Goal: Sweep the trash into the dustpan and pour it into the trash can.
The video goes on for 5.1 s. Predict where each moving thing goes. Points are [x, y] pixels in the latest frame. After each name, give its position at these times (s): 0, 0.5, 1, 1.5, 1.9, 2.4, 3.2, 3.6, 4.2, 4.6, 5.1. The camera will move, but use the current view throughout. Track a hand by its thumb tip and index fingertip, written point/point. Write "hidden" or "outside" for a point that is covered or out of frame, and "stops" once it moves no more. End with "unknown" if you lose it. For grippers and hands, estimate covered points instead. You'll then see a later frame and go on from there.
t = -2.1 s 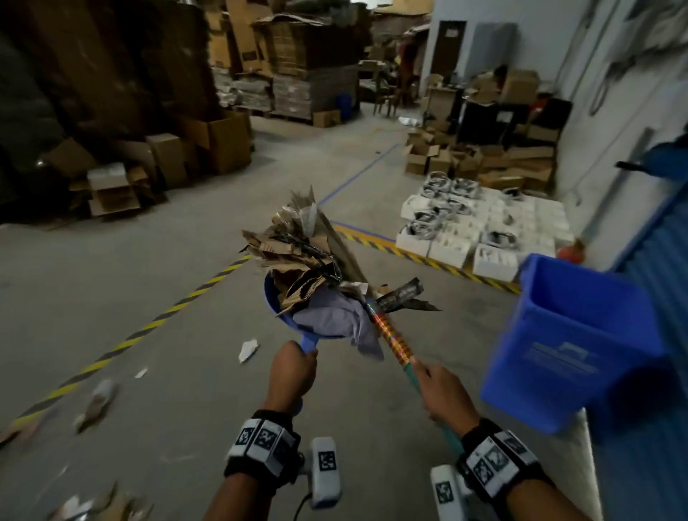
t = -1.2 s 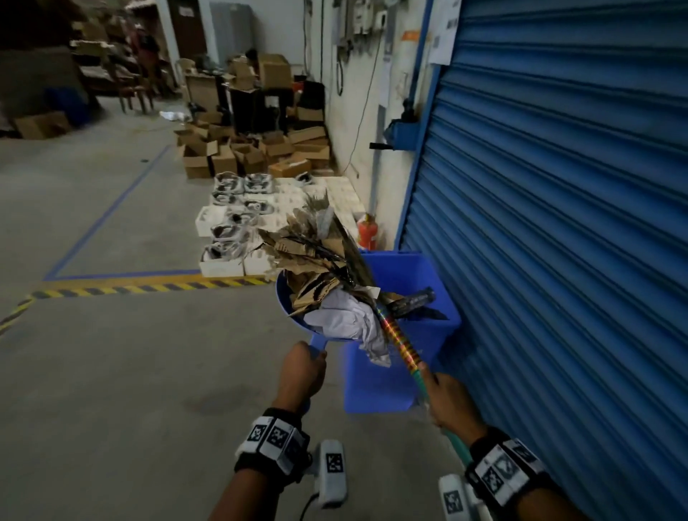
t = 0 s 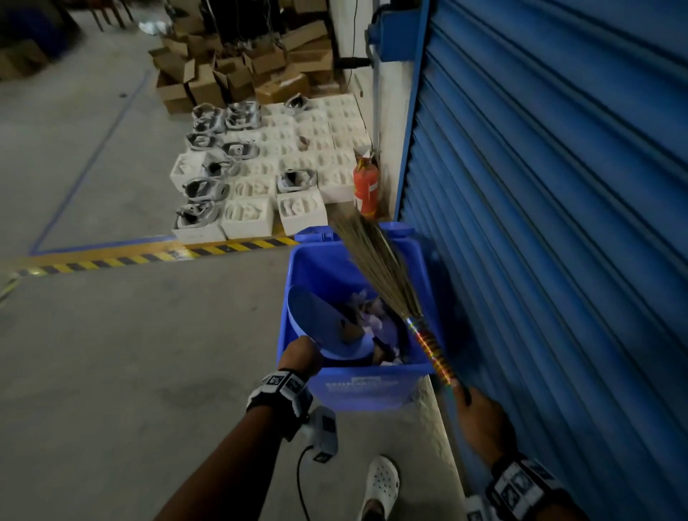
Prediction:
blue plastic dustpan: [326, 325] [238, 396] [181, 418] [322, 314] [310, 301] outside outside outside outside outside outside
grass broom with colourful handle: [414, 320] [331, 367] [278, 403] [393, 345] [373, 298] [106, 395] outside outside outside outside outside
left hand: [312, 354]/[315, 349] [232, 466]/[228, 463] [198, 465]/[207, 452] [324, 340]/[319, 351] [294, 340]/[289, 353] outside outside outside outside outside outside
right hand: [455, 383]/[461, 408] [386, 442]/[391, 466] [351, 467]/[362, 493] [441, 400]/[448, 418] [409, 355]/[416, 374] [173, 417]/[202, 423] outside outside outside outside outside

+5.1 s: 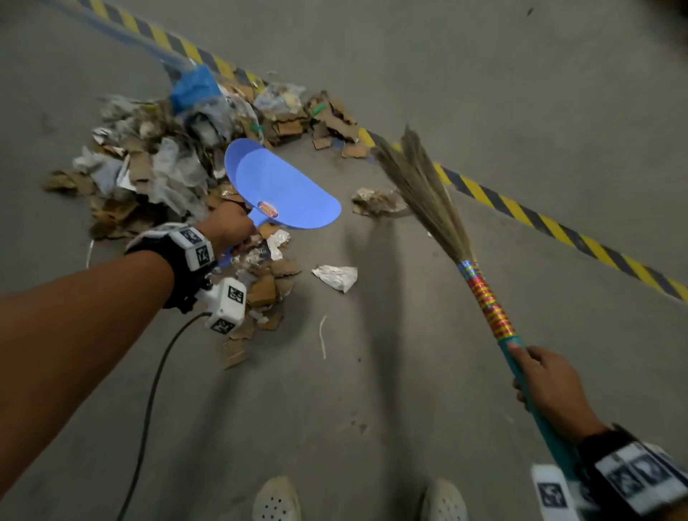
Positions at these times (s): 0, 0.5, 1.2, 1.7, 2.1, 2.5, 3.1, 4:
blue plastic dustpan: [279, 188] [245, 242] [217, 328] [243, 296] [199, 352] [195, 417] [182, 336] [195, 120]
grass broom with colourful handle: [469, 269] [357, 259] [357, 319] [455, 289] [354, 296] [363, 336] [353, 252] [367, 58]
bunch of corrugated cardboard scraps: [253, 258] [253, 258] [253, 258] [253, 258] [253, 258] [253, 258] [220, 177] [244, 143]
pile of cardboard and paper litter: [188, 156] [188, 156] [188, 156] [188, 156] [188, 156] [188, 156] [190, 143] [176, 72]
crumpled white paper: [337, 277] [337, 277] [288, 285] [294, 280] [294, 280] [294, 280] [303, 224] [310, 238]
crumpled clear and brown wrapper: [378, 202] [268, 220] [258, 222] [258, 222] [258, 222] [258, 222] hidden hidden
left hand: [265, 220]/[254, 229] [240, 274]/[233, 289] [214, 379]/[208, 385] [230, 347]/[228, 351] [190, 408]/[182, 417] [189, 476]/[186, 487] [172, 398]/[173, 401] [182, 163]/[184, 167]
right hand: [509, 342]/[512, 368] [397, 296]/[407, 312] [397, 362]/[411, 384] [472, 335]/[480, 352] [409, 346]/[422, 355] [411, 331]/[441, 337] [419, 272]/[442, 283] [402, 82]/[415, 110]

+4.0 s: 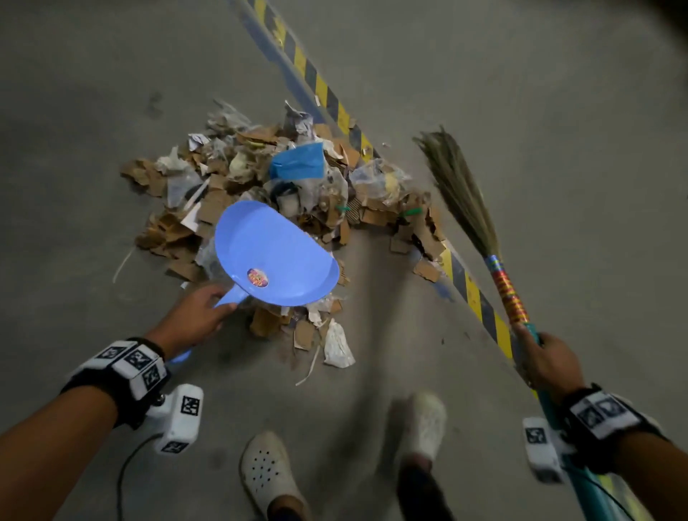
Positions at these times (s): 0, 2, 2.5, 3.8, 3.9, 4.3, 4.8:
blue plastic dustpan: [273, 256] [196, 366] [265, 321] [161, 217] hidden hidden hidden
grass broom with colourful handle: [493, 263] [385, 258] [336, 285] [496, 196] hidden hidden hidden
bunch of corrugated cardboard scraps: [312, 301] [312, 301] [280, 293] hidden hidden hidden hidden
bunch of plastic wrappers and paper: [301, 177] [278, 192] [264, 194] [155, 175] stops
pile of cardboard and paper litter: [279, 199] [266, 234] [251, 228] [153, 235] stops
left hand: [236, 303]/[235, 308] [159, 397]/[151, 400] [252, 339]/[240, 353] [53, 333]/[31, 390] unknown
right hand: [521, 322]/[520, 357] [418, 290]/[425, 308] [362, 309]/[377, 331] outside unknown

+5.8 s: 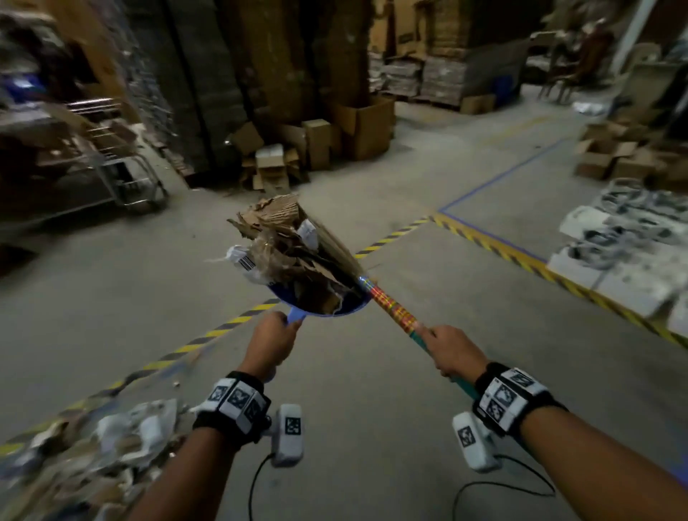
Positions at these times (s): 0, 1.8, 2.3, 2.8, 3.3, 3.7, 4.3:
blue plastic dustpan: [317, 298] outside outside outside outside outside [390, 476]
grass broom with colourful handle: [365, 285] outside outside outside outside outside [502, 399]
bunch of corrugated cardboard scraps: [288, 252] outside outside outside outside outside hidden
left hand: [306, 316]/[294, 331] outside outside outside outside outside outside
right hand: [421, 325]/[434, 352] outside outside outside outside outside [572, 452]/[604, 473]

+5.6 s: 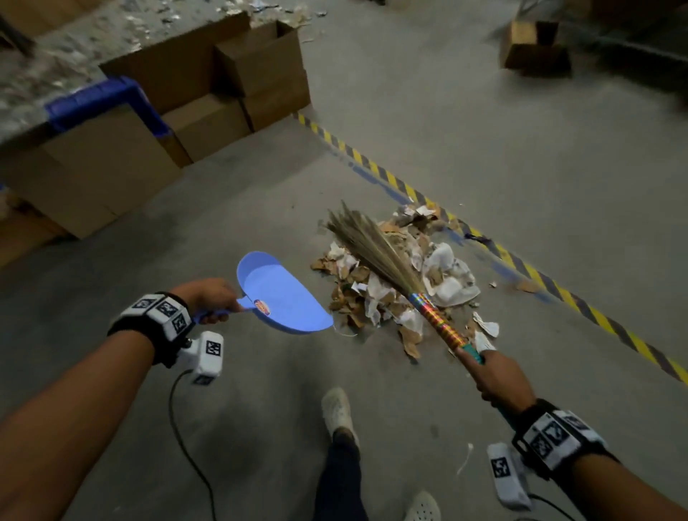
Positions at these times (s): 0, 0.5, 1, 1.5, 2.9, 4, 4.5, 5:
blue plastic dustpan: [282, 294] [248, 207] [298, 264] [355, 284] [388, 300] [410, 252] [415, 229] [429, 257]
grass broom with colourful handle: [417, 299] [345, 235] [342, 261] [410, 300] [439, 305] [465, 263] [483, 248] [512, 302]
bunch of plastic wrappers and paper: [419, 274] [419, 274] [419, 274] [431, 276] [399, 291] [409, 249] [423, 222] [454, 221]
pile of cardboard and paper litter: [398, 279] [398, 279] [387, 262] [407, 268] [406, 298] stops
left hand: [233, 308]/[226, 311] [216, 209]/[213, 213] [281, 276]/[280, 278] [336, 296]/[337, 293] [382, 305]/[374, 305] [410, 260]/[403, 261] [409, 238]/[404, 242] [417, 266]/[409, 270]
right hand: [453, 343]/[470, 372] [367, 256]/[380, 265] [358, 271]/[365, 275] [435, 319]/[442, 325] [456, 324]/[457, 342] [479, 290]/[480, 309] [496, 287]/[492, 316] [521, 366]/[505, 399]

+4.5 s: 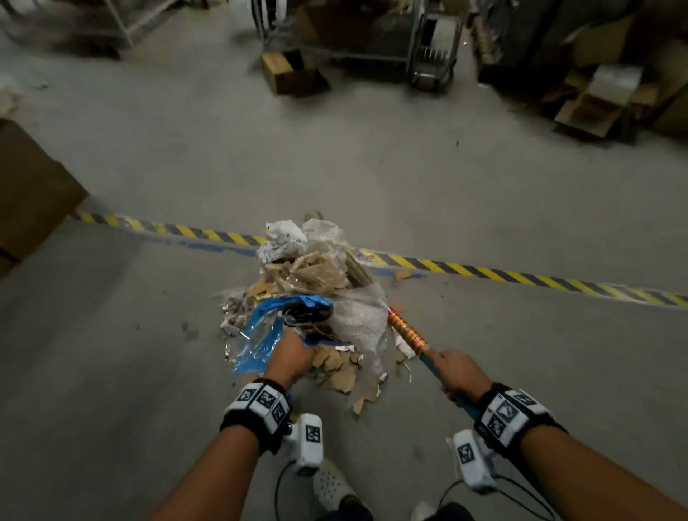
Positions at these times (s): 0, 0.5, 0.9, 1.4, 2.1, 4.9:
blue plastic dustpan: [317, 328] [367, 384] [471, 465] outside hidden hidden
grass broom with colourful handle: [389, 312] [464, 381] [601, 487] outside hidden hidden
bunch of plastic wrappers and paper: [306, 290] [347, 304] [444, 333] [610, 429] hidden hidden
left hand: [318, 343]/[313, 347] [361, 401]/[355, 411] [440, 477]/[434, 496] outside unknown
right hand: [424, 346]/[435, 374] [509, 440]/[515, 480] outside outside unknown

